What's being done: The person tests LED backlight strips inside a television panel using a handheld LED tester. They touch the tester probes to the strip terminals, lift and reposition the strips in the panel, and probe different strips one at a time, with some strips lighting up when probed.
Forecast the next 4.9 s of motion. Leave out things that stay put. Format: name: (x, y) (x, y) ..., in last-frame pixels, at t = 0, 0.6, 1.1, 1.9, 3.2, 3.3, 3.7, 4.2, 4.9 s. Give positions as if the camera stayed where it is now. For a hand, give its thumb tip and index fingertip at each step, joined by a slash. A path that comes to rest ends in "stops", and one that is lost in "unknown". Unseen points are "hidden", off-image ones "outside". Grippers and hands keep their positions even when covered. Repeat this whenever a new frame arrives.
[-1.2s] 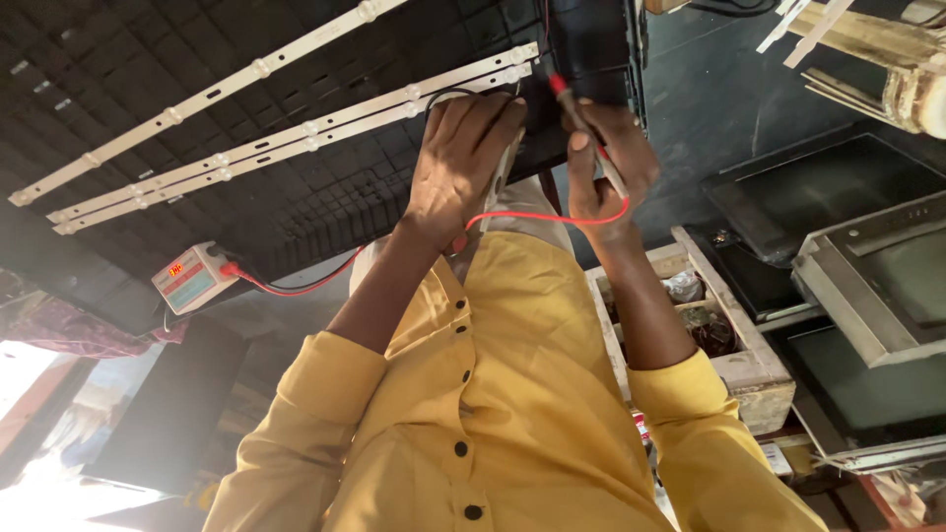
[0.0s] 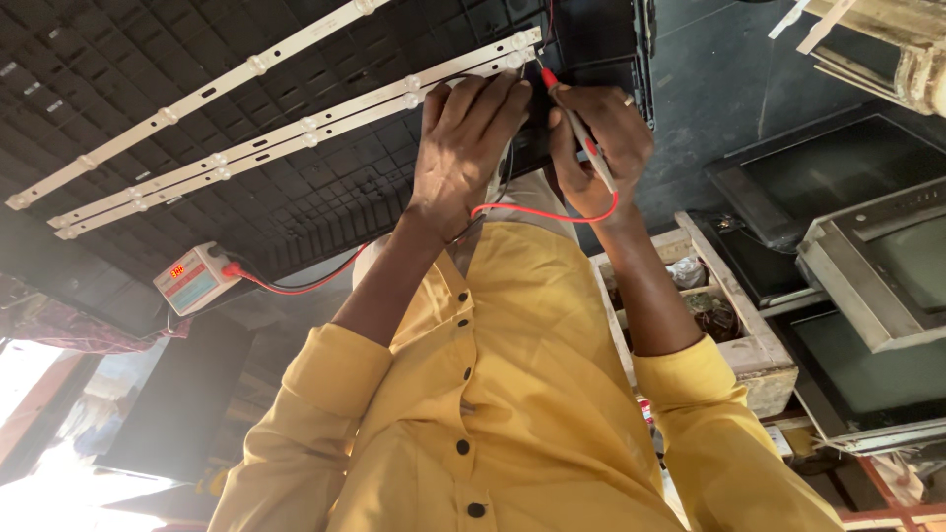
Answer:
red-tipped test probe: (579, 130) (580, 128) (580, 127) (576, 124) (587, 95) (588, 97) (585, 101) (582, 103) (590, 101)
black-lead test probe: (503, 154) (502, 151) (503, 152) (503, 147) (549, 110) stops
left hand: (518, 126)/(522, 83) (521, 114)/(525, 76) (519, 123)/(525, 80) (520, 114)/(523, 75) (546, 93)/(555, 45) stops
right hand: (560, 107)/(562, 93) (559, 104)/(562, 89) (561, 104)/(563, 91) (557, 104)/(558, 88) (564, 79)/(563, 68) (564, 82)/(563, 67) (564, 86)/(559, 74) (556, 84)/(555, 77) (562, 78)/(561, 72)

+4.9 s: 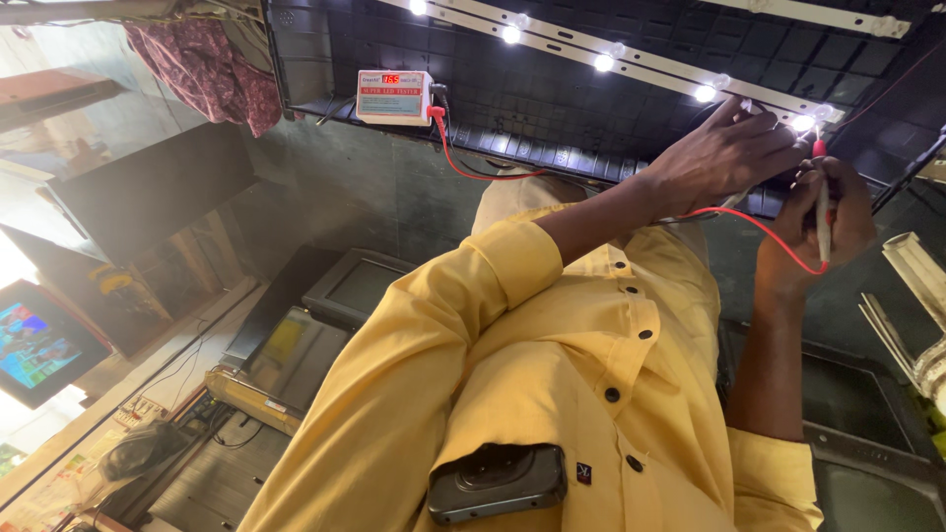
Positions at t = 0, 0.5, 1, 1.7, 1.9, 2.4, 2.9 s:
left hand: (758, 175)/(799, 147) (762, 177)/(798, 152) (761, 174)/(798, 149) (765, 173)/(807, 144) (762, 174)/(805, 145) (748, 177)/(795, 148) (782, 179)/(814, 146)
right hand: (819, 173)/(814, 168) (820, 175)/(814, 169) (820, 178)/(812, 169) (817, 175)/(813, 167) (819, 172)/(811, 167) (811, 173)/(818, 168) (827, 181)/(848, 166)

